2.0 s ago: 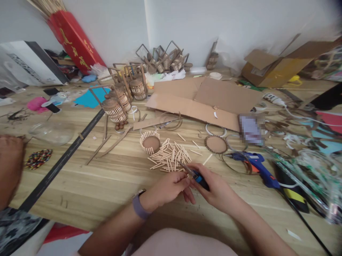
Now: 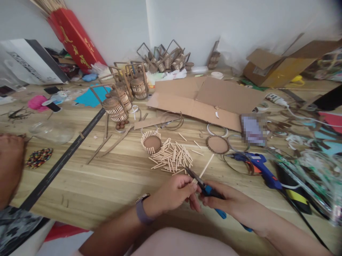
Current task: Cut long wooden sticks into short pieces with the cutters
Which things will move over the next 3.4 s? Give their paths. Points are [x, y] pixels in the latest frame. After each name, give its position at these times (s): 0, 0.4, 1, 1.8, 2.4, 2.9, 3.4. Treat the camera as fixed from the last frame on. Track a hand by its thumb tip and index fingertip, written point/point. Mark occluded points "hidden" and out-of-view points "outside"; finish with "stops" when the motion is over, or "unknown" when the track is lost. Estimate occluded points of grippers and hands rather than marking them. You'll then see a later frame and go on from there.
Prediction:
blue-handled cutting pliers: [206, 189] [205, 188] [205, 188] [201, 168] [208, 168] [199, 175] [198, 175]
long thin wooden stick: [205, 169] [206, 168] [206, 168] [217, 161] [196, 174] [191, 179] hidden
left hand: [201, 182]/[199, 194] [200, 181]/[197, 191] [197, 180]/[198, 193] [187, 176]/[186, 183] [190, 174]/[187, 187] [195, 172]/[193, 181] [195, 174]/[191, 184]
right hand: [201, 196]/[197, 200] [199, 195]/[196, 195] [200, 196]/[197, 196] [198, 169]/[199, 166] [200, 170]/[205, 175] [197, 180]/[190, 174] [192, 177]/[186, 165]

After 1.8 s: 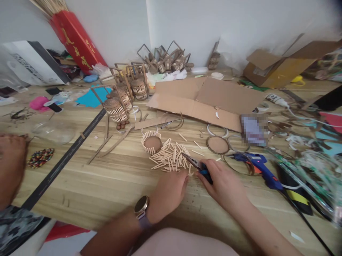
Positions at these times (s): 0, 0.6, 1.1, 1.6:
blue-handled cutting pliers: [201, 169] [208, 168] [199, 176] [198, 175]
long thin wooden stick: [217, 161] [196, 175] [191, 179] hidden
left hand: [187, 177]/[186, 183] [190, 174]/[187, 187] [195, 172]/[193, 181] [195, 174]/[191, 184]
right hand: [198, 169]/[199, 167] [200, 170]/[205, 175] [197, 180]/[190, 175] [192, 177]/[186, 165]

